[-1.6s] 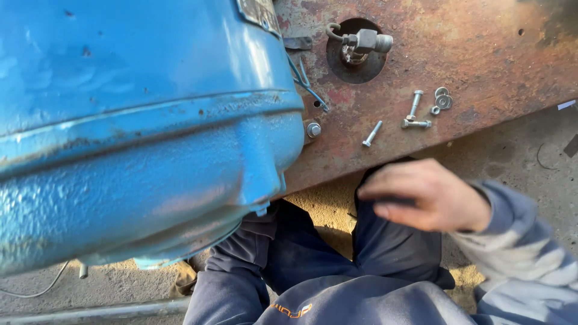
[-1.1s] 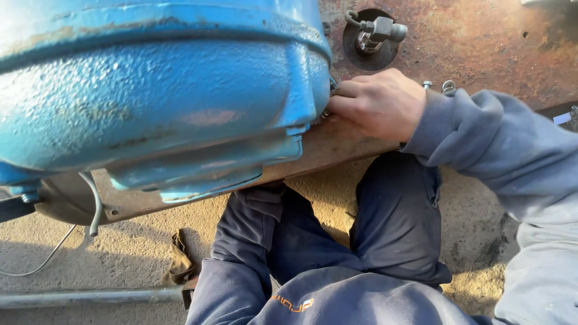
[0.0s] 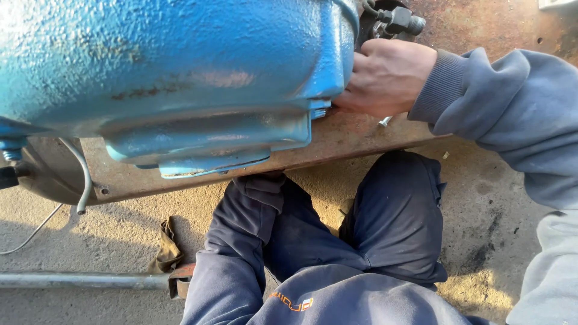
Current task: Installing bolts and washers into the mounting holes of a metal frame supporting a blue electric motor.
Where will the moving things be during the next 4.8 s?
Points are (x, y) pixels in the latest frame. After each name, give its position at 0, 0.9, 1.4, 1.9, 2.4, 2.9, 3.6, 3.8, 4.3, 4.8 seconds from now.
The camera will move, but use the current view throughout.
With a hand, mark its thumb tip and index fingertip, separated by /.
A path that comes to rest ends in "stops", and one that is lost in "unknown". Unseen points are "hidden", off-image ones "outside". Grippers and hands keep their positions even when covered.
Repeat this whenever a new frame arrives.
left hand: (224, 144)/(237, 127) (229, 137)/(242, 122) (232, 134)/(246, 120) (233, 130)/(246, 118) (236, 130)/(249, 119) (238, 128)/(252, 118) (239, 127)/(253, 117) stops
right hand: (356, 93)/(333, 84) (348, 103)/(339, 89) (353, 111)/(340, 92) (346, 107)/(340, 85) (348, 117)/(342, 86) (356, 92)/(331, 79) (355, 94)/(338, 83) (354, 92)/(331, 83) (355, 93)/(351, 78) (349, 92)/(338, 77)

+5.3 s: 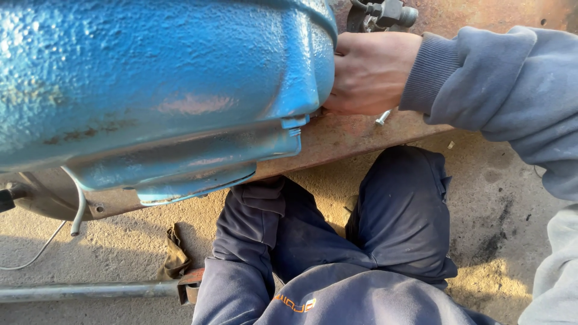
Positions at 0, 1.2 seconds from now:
right hand: (348, 87)/(342, 74) (353, 97)/(323, 82)

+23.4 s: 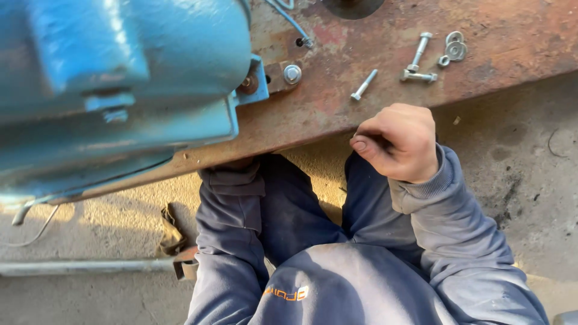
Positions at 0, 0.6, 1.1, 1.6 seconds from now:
right hand: (353, 138)/(364, 133) (318, 110)/(334, 107) (330, 111)/(345, 104) (454, 111)/(461, 102)

